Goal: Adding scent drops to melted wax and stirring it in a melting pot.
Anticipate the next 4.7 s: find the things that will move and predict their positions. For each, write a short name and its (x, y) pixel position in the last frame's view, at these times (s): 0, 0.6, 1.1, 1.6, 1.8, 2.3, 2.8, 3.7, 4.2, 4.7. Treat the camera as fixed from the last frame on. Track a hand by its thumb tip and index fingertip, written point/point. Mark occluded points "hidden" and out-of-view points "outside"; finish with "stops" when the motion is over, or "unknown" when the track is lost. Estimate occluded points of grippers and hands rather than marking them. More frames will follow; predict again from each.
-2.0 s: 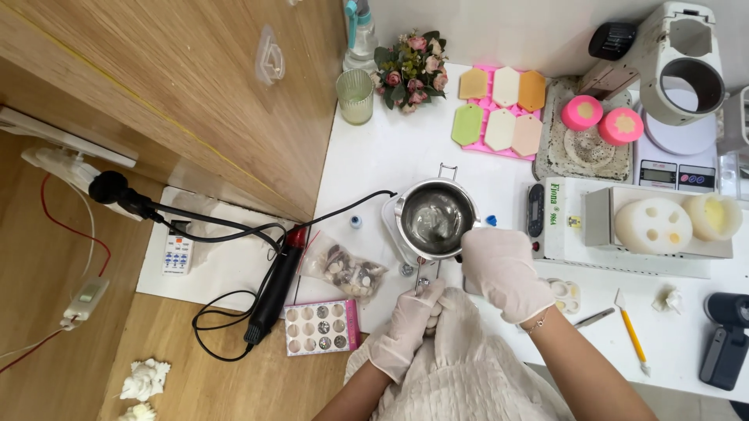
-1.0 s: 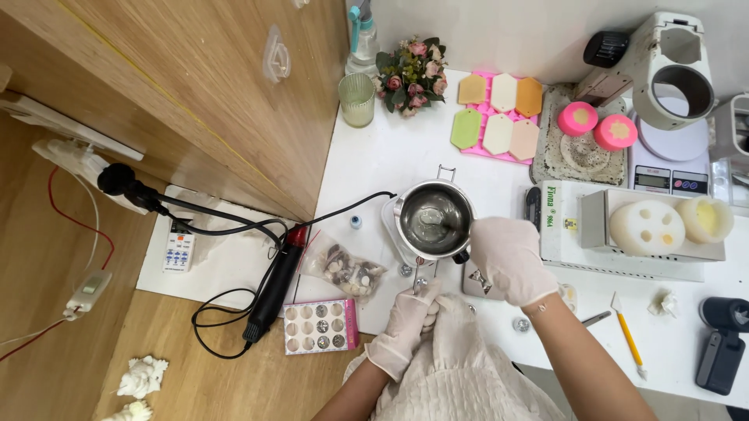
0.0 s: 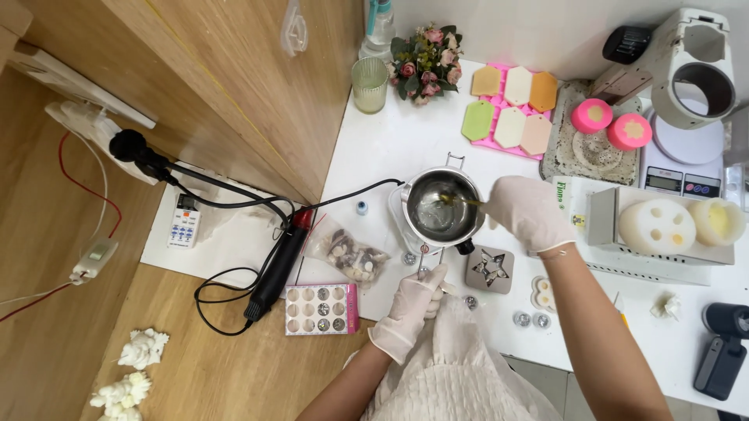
small gold stirring spoon: (463, 201) (461, 213) (460, 210) (459, 192) (458, 196) (446, 216) (445, 219) (469, 213) stops
right hand: (484, 216)/(497, 226) (480, 219)/(490, 222) (478, 209)/(495, 220) (475, 196)/(498, 202) (473, 199)/(494, 205) (476, 209)/(488, 213) (475, 214)/(483, 217) (493, 210)/(504, 213) (492, 208)/(505, 212) (480, 212)/(501, 211)

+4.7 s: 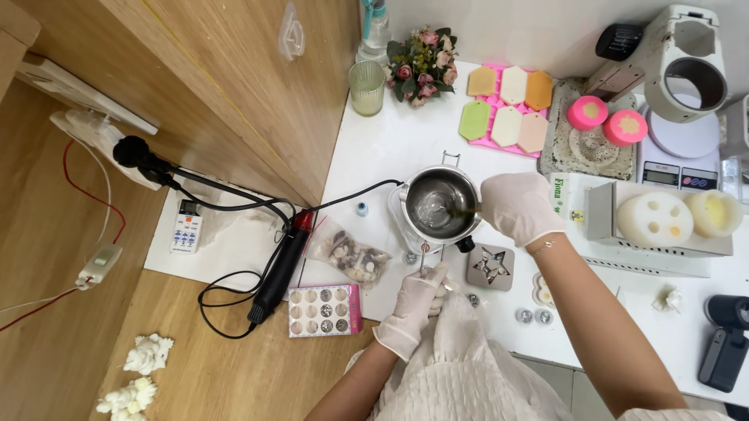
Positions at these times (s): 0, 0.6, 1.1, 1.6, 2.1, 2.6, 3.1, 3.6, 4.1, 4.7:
small gold stirring spoon: (463, 210) (462, 219) (457, 220) (460, 218) (458, 220) (454, 218) (449, 217) (440, 217) (443, 211) (450, 190)
right hand: (478, 210)/(499, 209) (486, 206)/(491, 209) (483, 209)/(486, 210) (485, 203)/(489, 205) (483, 208)/(488, 209) (484, 210)/(491, 214) (482, 200)/(484, 200) (478, 205)/(479, 203) (475, 191)/(478, 193) (483, 184)/(490, 187)

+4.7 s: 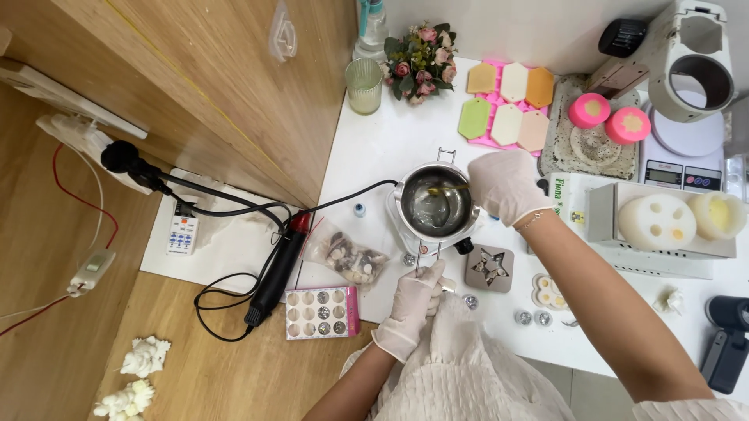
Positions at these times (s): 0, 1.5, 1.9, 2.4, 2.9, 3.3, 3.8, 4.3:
small gold stirring spoon: (452, 189) (450, 194) (454, 215) (445, 218) (445, 213) (464, 206) (471, 217) (460, 222)
right hand: (485, 184)/(492, 186) (484, 187)/(489, 189) (489, 200)/(493, 202) (486, 210)/(490, 211) (481, 200)/(483, 203) (503, 204)/(507, 208) (486, 231)/(490, 227) (479, 231)/(470, 228)

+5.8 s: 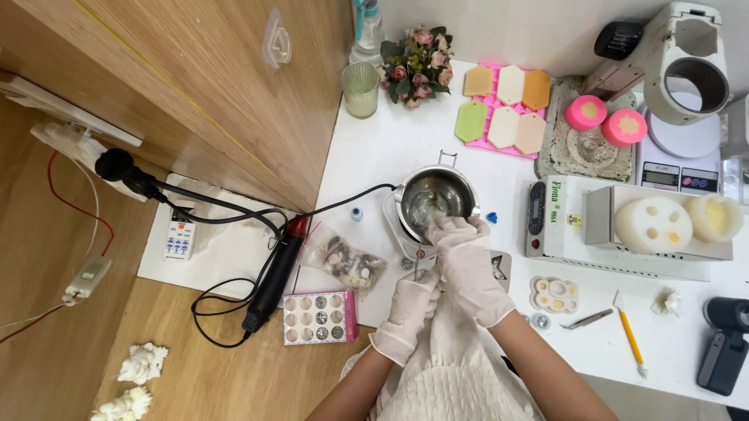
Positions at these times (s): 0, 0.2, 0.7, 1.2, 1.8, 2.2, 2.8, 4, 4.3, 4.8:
small gold stirring spoon: (431, 213) (421, 218) (423, 215) (422, 224) (426, 219) (441, 204) (420, 221) (449, 242) (459, 231) (454, 197)
right hand: (441, 243)/(430, 219) (432, 248)/(417, 230) (441, 255)/(422, 226) (435, 254)/(421, 236) (436, 247)/(416, 226) (449, 237)/(436, 225) (432, 239)/(423, 232) (476, 260)/(451, 251) (479, 241)/(472, 236) (484, 192)/(468, 198)

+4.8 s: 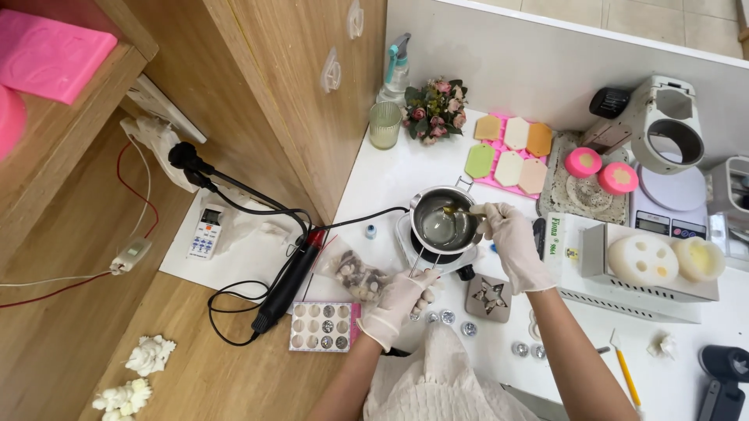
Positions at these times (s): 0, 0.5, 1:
right hand: (487, 208)/(473, 213) (481, 213)/(491, 216) (476, 210)/(491, 211)

